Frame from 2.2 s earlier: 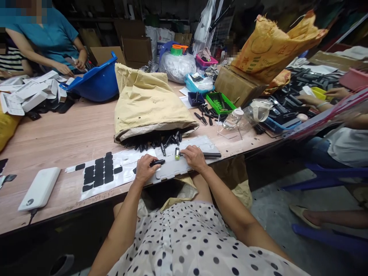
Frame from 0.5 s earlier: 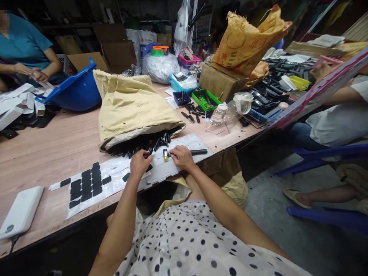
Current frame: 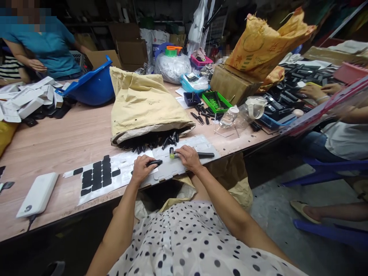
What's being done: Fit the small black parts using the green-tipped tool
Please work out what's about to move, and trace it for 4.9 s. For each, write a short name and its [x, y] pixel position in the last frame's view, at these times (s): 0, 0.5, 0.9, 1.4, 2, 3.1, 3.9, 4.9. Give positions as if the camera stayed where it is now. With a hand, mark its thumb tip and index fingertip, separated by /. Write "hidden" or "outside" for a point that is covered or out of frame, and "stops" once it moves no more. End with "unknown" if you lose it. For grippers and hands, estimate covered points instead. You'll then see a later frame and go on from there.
small green-tipped hammer with black handle: [191, 155] [176, 162] [180, 161] [188, 155] [186, 155] stops
small black oblong part: hidden hidden hidden hidden hidden [163, 143] [154, 161] [155, 162]
left hand: [154, 163]/[155, 161] [155, 163]/[155, 163] [155, 163]/[156, 161] [154, 163]/[156, 162] [155, 168]/[156, 166] [164, 145]/[162, 145] [155, 162]/[155, 161] [154, 163]/[156, 161]
right hand: [177, 154]/[172, 152] [161, 161]/[155, 157] [166, 160]/[159, 156] [175, 156]/[168, 154] [174, 156]/[170, 155] [173, 157]/[168, 155] [168, 157]/[163, 154] [170, 155]/[165, 153]

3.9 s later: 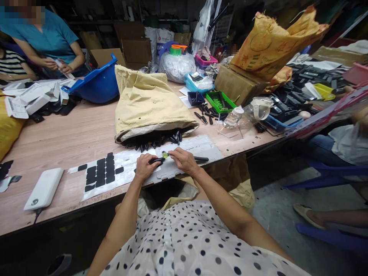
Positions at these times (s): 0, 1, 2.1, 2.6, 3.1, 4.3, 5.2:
small black oblong part: hidden hidden hidden hidden [153, 156] [158, 162] [159, 162]
left hand: [158, 161]/[158, 160] [157, 162]/[159, 160] [168, 193]/[170, 189] [153, 146]/[151, 146] [159, 157]/[156, 159] [160, 162]/[160, 161] [159, 162]/[160, 161]

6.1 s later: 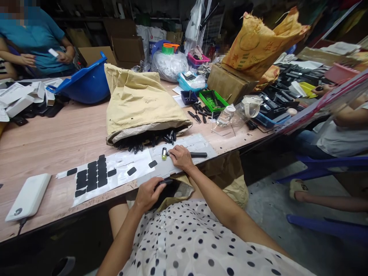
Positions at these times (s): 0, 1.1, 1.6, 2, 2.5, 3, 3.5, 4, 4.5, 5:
small green-tipped hammer with black handle: [183, 155] [182, 155] [184, 155] [184, 156] [178, 161] [184, 157] stops
small black oblong part: hidden hidden [154, 161] [154, 161] [153, 162] [154, 162] [151, 160] [150, 158] [164, 196] hidden
left hand: [162, 182]/[164, 181] [154, 141]/[153, 139] [154, 162]/[152, 160] [154, 163]/[154, 161] [154, 163]/[154, 162] [154, 164]/[154, 162] [152, 160]/[152, 163] [147, 157]/[149, 162] [164, 197]/[165, 196] [154, 164]/[154, 164]
right hand: [170, 155]/[167, 153] [169, 155]/[166, 154] [170, 155]/[167, 154] [170, 154]/[165, 152] [163, 159]/[156, 155] [170, 153]/[164, 151] [171, 157]/[167, 155] stops

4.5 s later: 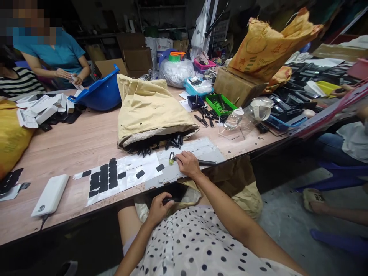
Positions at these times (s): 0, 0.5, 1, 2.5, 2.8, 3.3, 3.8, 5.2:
small green-tipped hammer with black handle: [191, 161] [192, 161] [191, 162] [184, 164] [184, 166] [190, 162] [193, 160] [193, 160]
small black oblong part: hidden hidden [149, 150] [162, 164] [161, 164] [162, 165] [163, 164] hidden
left hand: [171, 202]/[172, 200] [162, 167]/[161, 168] [152, 154]/[151, 156] [162, 166]/[160, 166] [162, 166]/[160, 166] [162, 167]/[161, 165] [165, 165]/[164, 165] [146, 153]/[145, 155]
right hand: [178, 160]/[174, 158] [178, 160]/[174, 158] [178, 161]/[174, 159] [170, 161]/[164, 158] [170, 163]/[163, 160] [175, 157]/[170, 155] [178, 158]/[175, 157] [178, 159]/[175, 158]

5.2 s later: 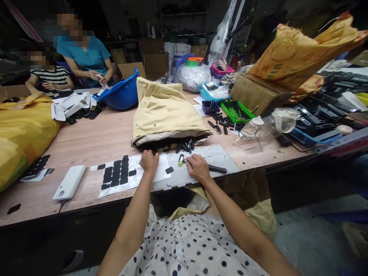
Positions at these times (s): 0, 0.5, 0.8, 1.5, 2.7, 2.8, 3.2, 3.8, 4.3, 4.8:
small green-tipped hammer with black handle: [202, 166] [201, 166] [201, 165] [193, 169] [197, 164] stops
left hand: [156, 154]/[154, 155] [170, 166]/[170, 164] [170, 167]/[170, 164] [167, 165]/[169, 163] [167, 166]/[168, 163] [168, 167]/[168, 163] [168, 163]/[168, 163] [172, 203]/[174, 201] [179, 151]/[177, 150] [173, 153]/[173, 150]
right hand: [187, 163]/[184, 161] [187, 163]/[185, 161] [188, 163]/[185, 160] [179, 164]/[174, 160] [183, 158]/[178, 155] [184, 159]/[180, 156] [185, 160]/[182, 158] stops

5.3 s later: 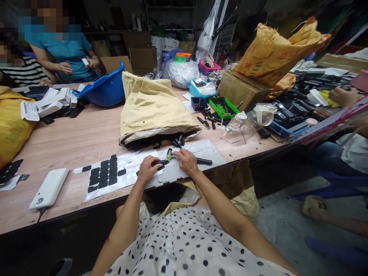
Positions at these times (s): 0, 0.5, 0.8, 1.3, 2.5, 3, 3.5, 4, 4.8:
small green-tipped hammer with black handle: [189, 159] [183, 164] [182, 165] [187, 164] [188, 157] [187, 157] [187, 157] [188, 157] [181, 164]
small black oblong part: [161, 163] [161, 162] [160, 162] [160, 162] [173, 192] hidden hidden hidden hidden
small black oblong part: hidden hidden hidden hidden hidden hidden [156, 147] [159, 161] [158, 161]
left hand: [160, 164]/[160, 162] [160, 164]/[161, 162] [159, 164]/[161, 162] [159, 164]/[160, 162] [170, 191]/[171, 191] [164, 153]/[160, 155] [157, 150]/[155, 150] [159, 162]/[159, 160] [160, 162]/[159, 161]
right hand: [177, 156]/[172, 154] [171, 159]/[164, 156] [169, 162]/[162, 159] [174, 159]/[167, 156] [175, 155]/[172, 153] [175, 155]/[171, 153] [174, 156]/[171, 154] [176, 155]/[172, 153] [168, 160]/[161, 158]

